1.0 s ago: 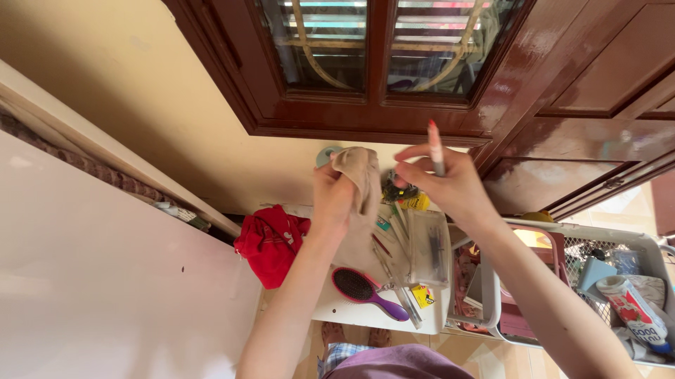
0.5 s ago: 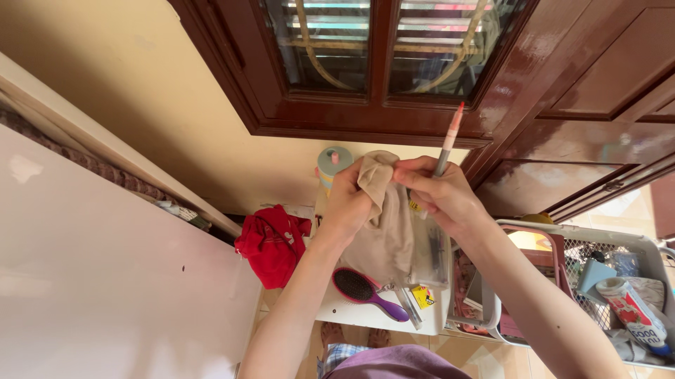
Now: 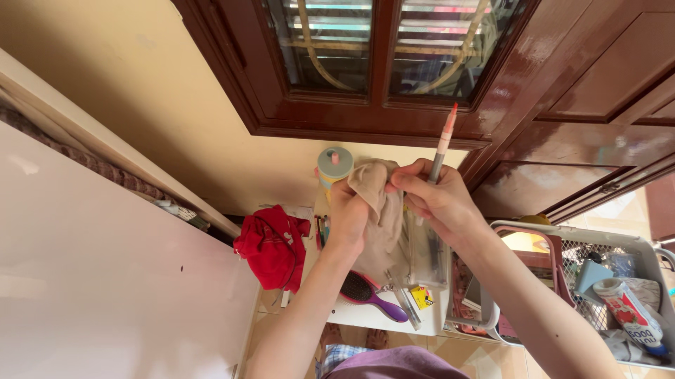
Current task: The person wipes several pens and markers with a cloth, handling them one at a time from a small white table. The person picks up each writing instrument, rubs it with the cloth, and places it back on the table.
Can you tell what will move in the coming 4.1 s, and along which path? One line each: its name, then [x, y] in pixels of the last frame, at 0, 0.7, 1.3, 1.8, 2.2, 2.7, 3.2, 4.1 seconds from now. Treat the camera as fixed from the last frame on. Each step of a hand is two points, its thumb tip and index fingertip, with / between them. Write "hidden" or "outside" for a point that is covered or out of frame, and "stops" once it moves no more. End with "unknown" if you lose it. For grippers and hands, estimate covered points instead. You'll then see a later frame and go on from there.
beige cloth: [382, 211] [380, 196] [395, 221] [388, 213] [404, 226] [389, 206] [394, 234] [380, 217]
gray and white marker with red tip: [438, 161] [409, 210] [416, 185] [421, 215] [424, 205] [421, 213] [428, 205] [395, 195]
left hand: [379, 177]/[387, 178] [395, 176]/[397, 187] [394, 174]/[398, 170] [396, 192]/[404, 191] [418, 202]/[424, 201] [398, 186]/[414, 195] [398, 196]/[404, 199] [377, 169]/[389, 164]
right hand: [400, 178]/[399, 179] [397, 225]/[397, 240] [413, 194]/[424, 196] [424, 247]/[438, 255] [420, 235]/[430, 247] [413, 235]/[424, 246] [421, 228]/[430, 240] [412, 274]/[404, 277]

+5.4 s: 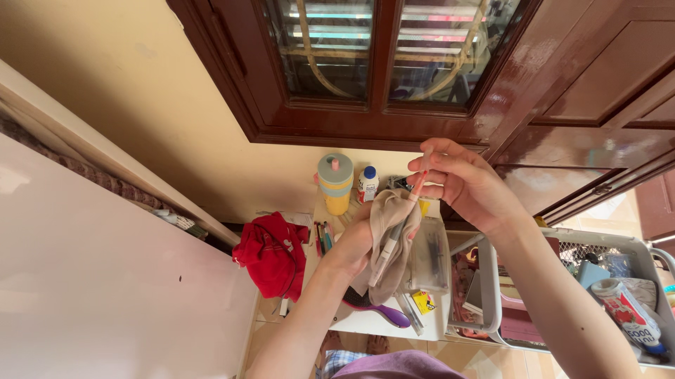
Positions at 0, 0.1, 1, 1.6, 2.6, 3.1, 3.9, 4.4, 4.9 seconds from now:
beige cloth: [388, 237] [387, 237] [376, 238] [294, 250] [229, 299] [238, 298] [241, 293] [252, 295] [263, 299]
gray and white marker with red tip: [398, 230] [397, 226] [465, 198] [356, 252] [332, 288] [320, 269] hidden hidden [319, 253]
left hand: [407, 201]/[411, 216] [402, 198]/[407, 208] [378, 196]/[391, 202] [259, 225]/[273, 215] [204, 307]/[203, 293] [214, 305]/[218, 291] [217, 302]/[219, 286] [226, 302]/[231, 287] [234, 304]/[237, 290]
right hand: [436, 156]/[424, 149] [436, 160]/[426, 150] [473, 142]/[465, 132] [346, 264]/[349, 263] [331, 282]/[330, 279] [318, 284]/[319, 272] [314, 264]/[313, 255] [320, 269]/[315, 256] [385, 261]/[386, 254]

